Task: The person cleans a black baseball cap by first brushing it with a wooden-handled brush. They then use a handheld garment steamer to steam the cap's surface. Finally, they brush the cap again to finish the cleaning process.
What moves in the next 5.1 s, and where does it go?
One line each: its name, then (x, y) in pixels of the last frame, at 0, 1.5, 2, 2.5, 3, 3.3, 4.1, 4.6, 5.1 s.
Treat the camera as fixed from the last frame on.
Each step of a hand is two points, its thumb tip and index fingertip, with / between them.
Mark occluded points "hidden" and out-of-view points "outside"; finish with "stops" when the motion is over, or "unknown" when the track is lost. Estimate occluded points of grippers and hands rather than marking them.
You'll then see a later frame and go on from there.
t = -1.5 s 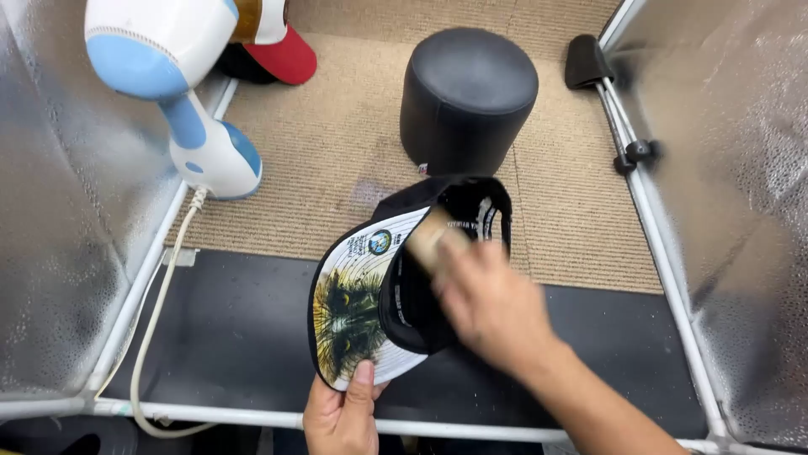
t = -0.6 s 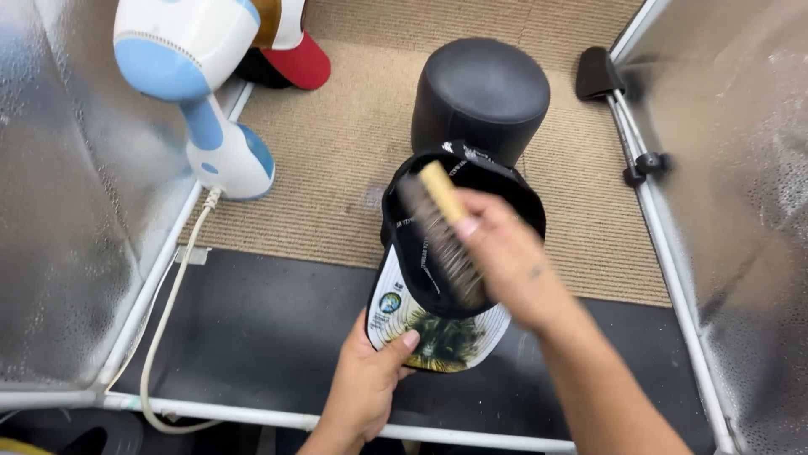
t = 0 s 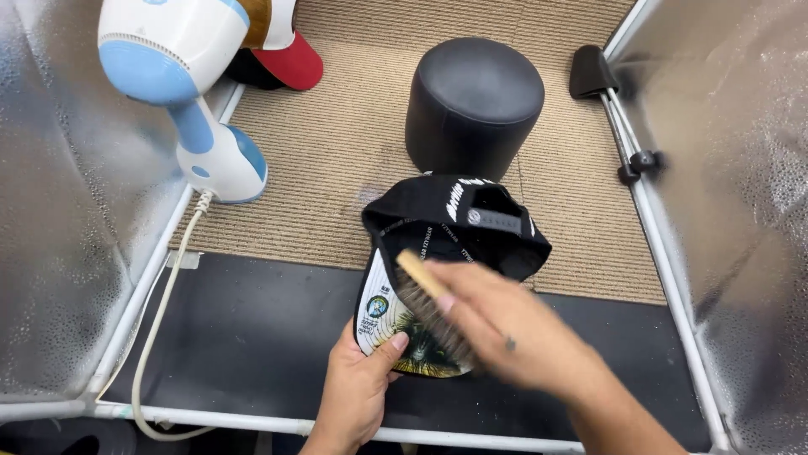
black baseball cap: (444, 259) (423, 286) (429, 254) (440, 232) (427, 248) (416, 246) (460, 284) (443, 294) (479, 241)
wooden-handled brush: (436, 298) (444, 273) (442, 269) (447, 265) (462, 246) (534, 265) (589, 286) (582, 254) (582, 254)
left hand: (403, 336)/(393, 309) (366, 295)/(358, 258) (364, 280)/(354, 251) (392, 297)/(389, 259) (373, 309)/(374, 262) (348, 308)/(347, 262) (430, 322)/(414, 292) (414, 189)/(409, 201) (427, 167)/(426, 108)
right hand: (442, 299)/(422, 268) (452, 304)/(447, 271) (449, 302)/(437, 266) (466, 325)/(458, 278) (469, 282)/(466, 254) (556, 273)/(551, 236) (550, 216)/(541, 215) (508, 230)/(494, 237) (548, 179)/(546, 143)

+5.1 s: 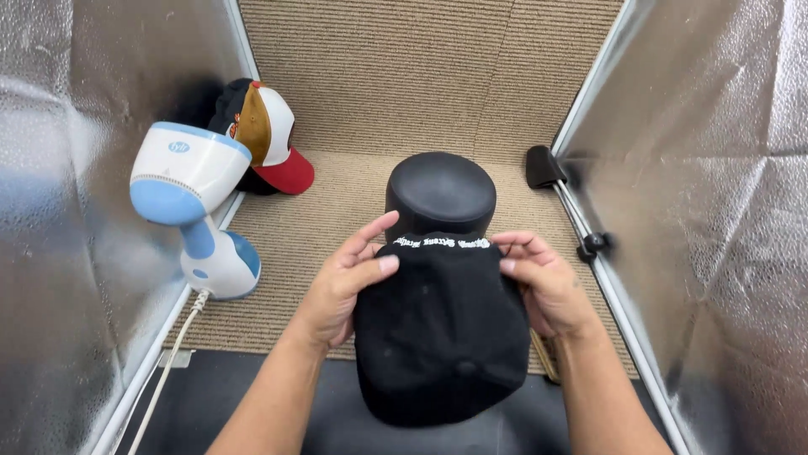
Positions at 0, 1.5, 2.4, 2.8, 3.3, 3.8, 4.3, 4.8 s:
black baseball cap: (441, 329) (422, 296) (416, 286) (421, 281) (427, 296) stops
left hand: (394, 266)/(393, 217) (402, 220)/(397, 218) (404, 213)/(393, 205) (410, 192)/(404, 209) (416, 204)/(406, 209) (415, 206)/(400, 210) (387, 219)/(406, 224) (368, 302)/(370, 311)
right hand: (501, 267)/(496, 237) (465, 237)/(452, 217) (444, 234)/(444, 221) (470, 207)/(490, 231) (434, 195)/(419, 199) (501, 260)/(494, 235) (491, 295)/(483, 271) (438, 182)/(431, 192)

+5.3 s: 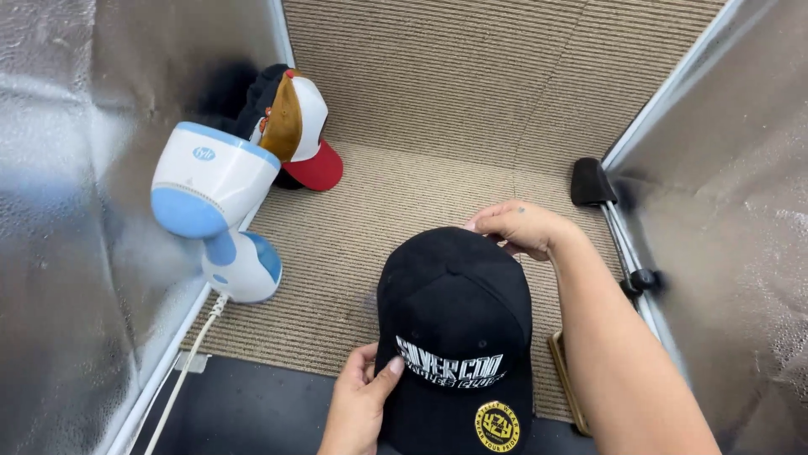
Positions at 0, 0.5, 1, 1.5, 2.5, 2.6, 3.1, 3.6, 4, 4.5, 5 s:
black baseball cap: (454, 339) (463, 344) (459, 350) (460, 332) (456, 354) (455, 351) (459, 355) (454, 348) stops
wooden-handled brush: (567, 379) (567, 379) (567, 379) (567, 379) (567, 379) (567, 379) (567, 379) (567, 379) (567, 379) (567, 379) (595, 400)
left hand: (399, 360)/(393, 348) (442, 286)/(431, 248) (492, 279)/(458, 236) (513, 340)/(491, 298) (515, 294)/(506, 266) (517, 280)/(505, 253) (536, 289)/(513, 250) (452, 238)/(452, 220) (389, 381)/(364, 356) (406, 402)/(403, 398) (388, 416)/(355, 374)
right hand: (472, 230)/(462, 238) (545, 334)/(532, 296) (527, 362)/(523, 321) (461, 239)/(452, 241) (536, 272)/(525, 284) (524, 272)/(518, 287) (516, 278)/(507, 285) (496, 260)/(484, 234) (503, 256)/(488, 231) (510, 260)/(492, 240) (548, 339)/(572, 333)

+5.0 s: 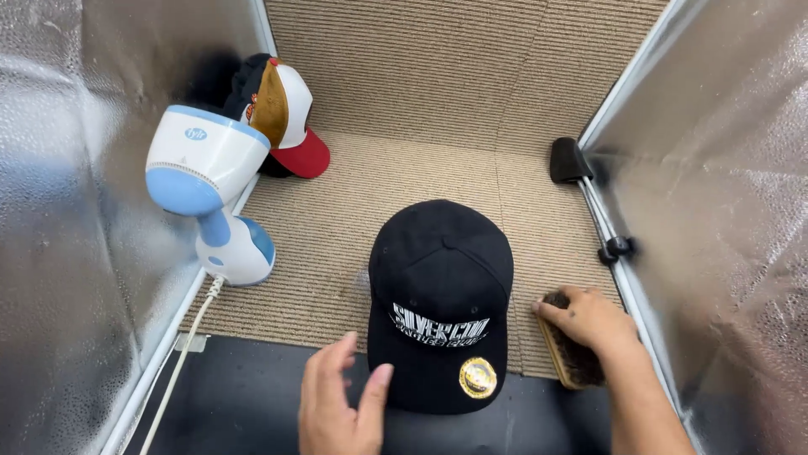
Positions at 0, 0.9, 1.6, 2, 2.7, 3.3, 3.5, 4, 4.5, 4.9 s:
black baseball cap: (439, 306) (443, 314) (445, 309) (445, 309) (440, 435) (438, 444) (439, 448) (439, 448) outside outside
wooden-handled brush: (571, 341) (464, 244) (489, 207) (499, 213) (515, 421) outside outside outside hidden outside
left hand: (384, 371)/(351, 335) (476, 318)/(456, 282) (477, 319)/(456, 284) (476, 319)/(458, 282) outside/(358, 399) outside/(361, 402) outside/(359, 404) outside/(357, 403) outside/(433, 449) outside/(423, 447)
right hand: (532, 303)/(554, 298) (464, 267)/(464, 234) (490, 201)/(478, 197) (497, 200)/(493, 190) (540, 351)/(530, 316) (497, 302)/(487, 270) (434, 414)/(416, 367) (432, 384)/(414, 336) (442, 407)/(427, 354) (538, 409)/(541, 348)

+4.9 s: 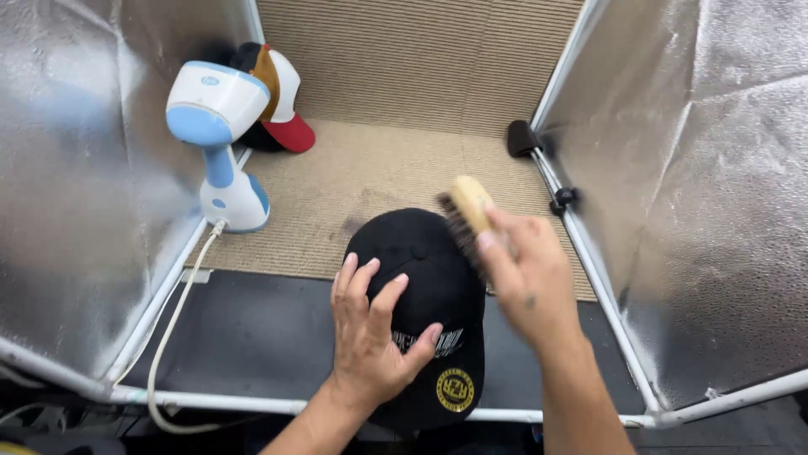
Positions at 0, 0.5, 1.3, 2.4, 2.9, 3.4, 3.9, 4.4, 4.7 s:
wooden-handled brush: (470, 225) (494, 273) (435, 248) (454, 267) (448, 220) (422, 249) (393, 234) (500, 225) (422, 223)
left hand: (436, 325)/(403, 279) (434, 325)/(386, 275) (434, 328)/(388, 275) (433, 323)/(386, 274) (435, 324)/(387, 274) (443, 327)/(390, 270) (438, 328)/(389, 274) (432, 319)/(388, 270) (425, 256)/(400, 211)
right hand: (486, 238)/(489, 207) (510, 284)/(512, 253) (453, 279)/(452, 244) (465, 306)/(473, 275) (462, 217)/(458, 208) (446, 275)/(442, 248) (416, 245)/(413, 225) (487, 260)/(520, 228) (401, 314)/(403, 302)

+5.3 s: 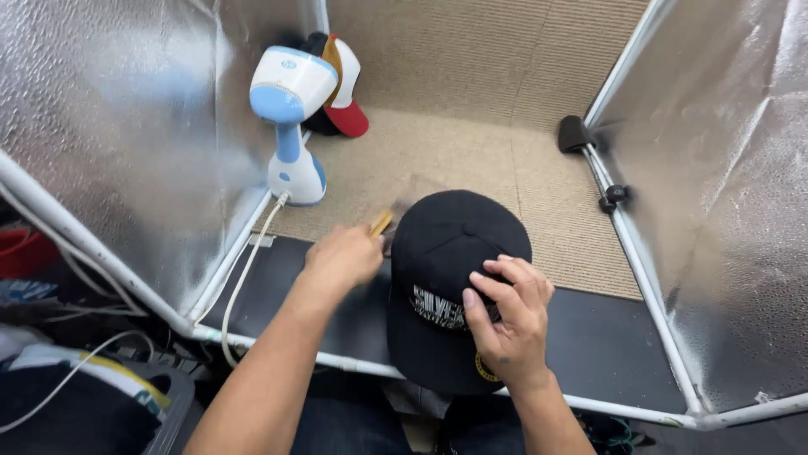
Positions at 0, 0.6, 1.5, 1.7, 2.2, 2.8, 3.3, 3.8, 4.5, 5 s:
wooden-handled brush: (379, 225) (389, 240) (474, 211) (467, 197) (407, 186) (528, 207) (494, 198) (389, 221) (412, 199) (389, 243)
left hand: (375, 236)/(368, 239) (387, 254)/(370, 218) (468, 238)/(472, 205) (461, 231)/(468, 195) (401, 189)/(391, 201) (517, 211)/(517, 200) (483, 208)/(486, 184) (385, 221)/(378, 215) (413, 213)/(400, 188) (391, 260)/(373, 233)
right hand: (469, 292)/(473, 282) (469, 296)/(494, 250) (466, 294)/(482, 255) (465, 298)/(481, 260) (464, 296)/(482, 258) (467, 295)/(484, 258) (466, 292)/(500, 248) (488, 280)/(536, 232) (503, 221)/(493, 201) (497, 215)/(490, 200)

